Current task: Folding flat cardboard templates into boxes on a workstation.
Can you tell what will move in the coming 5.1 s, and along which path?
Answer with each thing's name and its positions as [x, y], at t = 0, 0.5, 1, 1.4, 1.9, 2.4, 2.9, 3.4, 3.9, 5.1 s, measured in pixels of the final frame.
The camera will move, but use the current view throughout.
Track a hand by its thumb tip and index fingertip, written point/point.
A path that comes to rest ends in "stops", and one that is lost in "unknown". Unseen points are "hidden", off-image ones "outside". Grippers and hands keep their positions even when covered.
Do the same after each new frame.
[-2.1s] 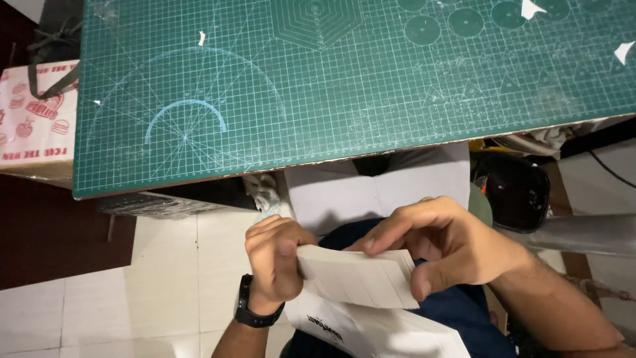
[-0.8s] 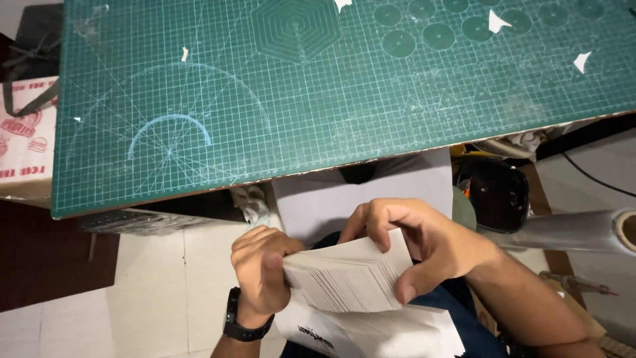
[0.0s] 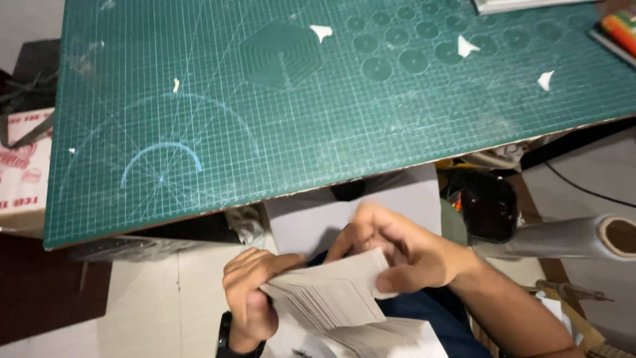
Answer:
bundle of white printed cardboard box templates: [340, 313] [347, 324] [344, 324] [344, 324] [346, 326] [346, 326] [349, 326] [349, 325] [349, 323] [348, 320]
left hand: [254, 295]/[302, 263] [275, 309]/[309, 262] [268, 315]/[306, 267] [267, 313]/[304, 266] [269, 312]/[306, 265] [271, 314]/[306, 265] stops
right hand: [377, 281]/[366, 250] [387, 319]/[373, 268] [385, 311]/[370, 270] [375, 288]/[352, 251] [385, 319]/[367, 272] [375, 292]/[368, 277] [382, 318]/[373, 274] [383, 309]/[375, 272] [381, 304]/[372, 267] [370, 279]/[365, 243]

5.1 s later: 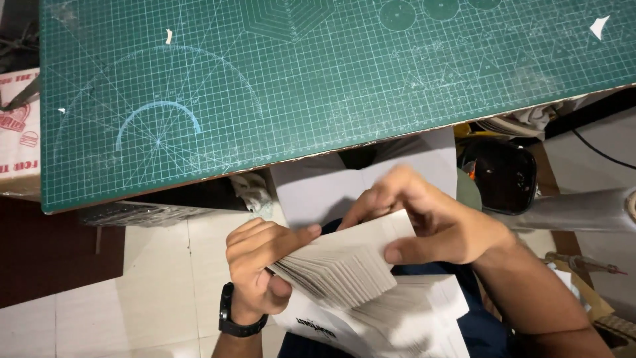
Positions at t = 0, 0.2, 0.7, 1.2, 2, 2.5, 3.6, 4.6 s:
bundle of white printed cardboard box templates: [360, 293] [362, 295] [366, 297] [367, 298] [365, 296] [364, 296] [367, 296] [361, 258]
left hand: [280, 285]/[316, 232] [283, 286]/[320, 234] [286, 285]/[321, 235] [288, 287]/[323, 235] [286, 283]/[321, 231] [285, 282]/[320, 231] [289, 282]/[325, 231] [320, 292]/[332, 271]
right hand: [385, 251]/[381, 212] [407, 294]/[389, 242] [396, 280]/[391, 243] [402, 291]/[390, 245] [406, 286]/[381, 242] [390, 283]/[379, 241] [384, 286]/[378, 243] [386, 256]/[350, 242]

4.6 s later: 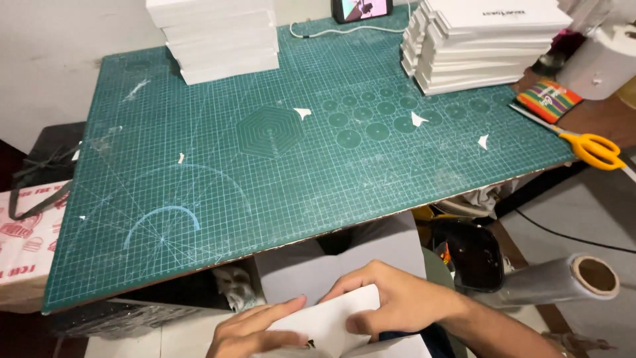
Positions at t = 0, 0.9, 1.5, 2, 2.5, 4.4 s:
bundle of white printed cardboard box templates: [333, 330] [233, 145] [240, 132] stops
bundle of white printed cardboard box templates: hidden hidden [276, 93] [421, 38] [491, 12] [507, 6]
left hand: outside/[308, 344] [217, 255]/[222, 242] outside outside outside [433, 5]/outside
right hand: [352, 323]/[322, 314] [272, 100]/[276, 107] [346, 51]/[296, 59] unknown

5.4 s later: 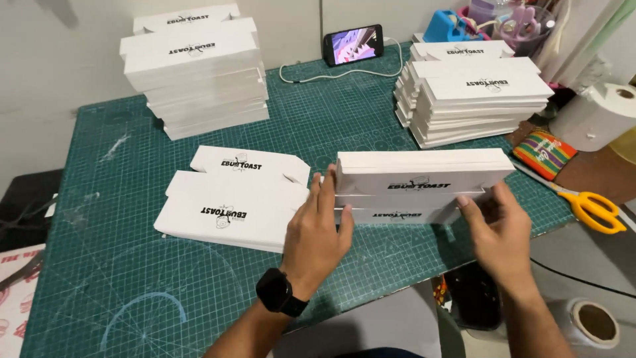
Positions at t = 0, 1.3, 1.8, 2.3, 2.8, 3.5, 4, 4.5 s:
bundle of white printed cardboard box templates: [419, 185] [419, 182] [421, 188] outside outside outside outside outside
left hand: [348, 207]/[328, 166] [353, 164]/[345, 122] [351, 143]/[351, 164] [312, 344]/outside outside [265, 354]/outside outside/[220, 347] outside
right hand: [463, 197]/[478, 212] [485, 169]/[489, 148] [490, 178]/[493, 159] outside/[407, 350] outside outside outside outside

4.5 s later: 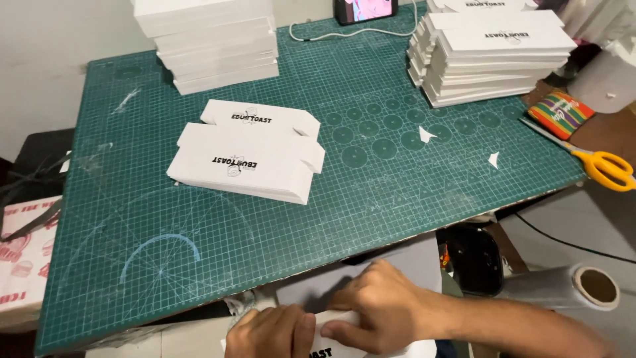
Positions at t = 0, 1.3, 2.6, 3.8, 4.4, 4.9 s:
bundle of white printed cardboard box templates: [328, 340] [339, 334] [326, 337] [314, 339] outside outside
left hand: [306, 313]/[297, 338] [307, 304]/[307, 312] [324, 336]/[308, 326] [262, 331]/[281, 333] [254, 338]/[280, 338] [261, 339]/[282, 334]
right hand: [324, 330]/[353, 317] [321, 327]/[342, 317] [318, 332]/[320, 321] [356, 326]/[320, 295] [349, 339]/[320, 315] [352, 328]/[332, 316]

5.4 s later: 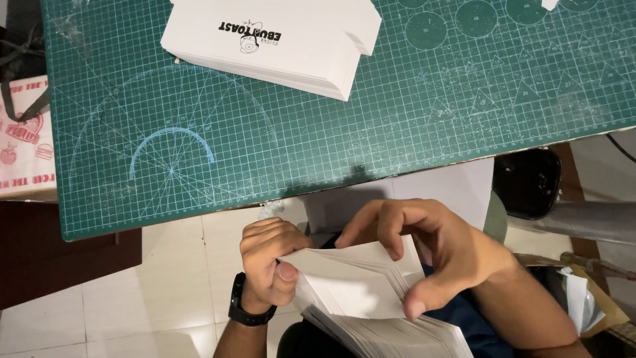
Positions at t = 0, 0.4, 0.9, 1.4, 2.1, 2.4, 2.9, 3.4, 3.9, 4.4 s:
bundle of white printed cardboard box templates: [360, 303] [363, 302] [365, 303] [365, 301] [368, 299] [369, 296] [372, 293] [370, 301] stops
left hand: [288, 268]/[309, 253] [289, 268]/[309, 252] [293, 264]/[312, 251] [294, 263]/[312, 251] [296, 266]/[326, 241] [297, 269]/[329, 241] [308, 285]/[334, 233] [304, 283]/[330, 232] stops
right hand: [410, 311]/[403, 258] [403, 278]/[383, 255] [415, 306]/[403, 260] [404, 272]/[391, 251] [413, 302]/[407, 258] [413, 287]/[405, 255] [423, 317]/[406, 255] [408, 310]/[403, 251] [408, 298]/[403, 251] [418, 303]/[401, 258]

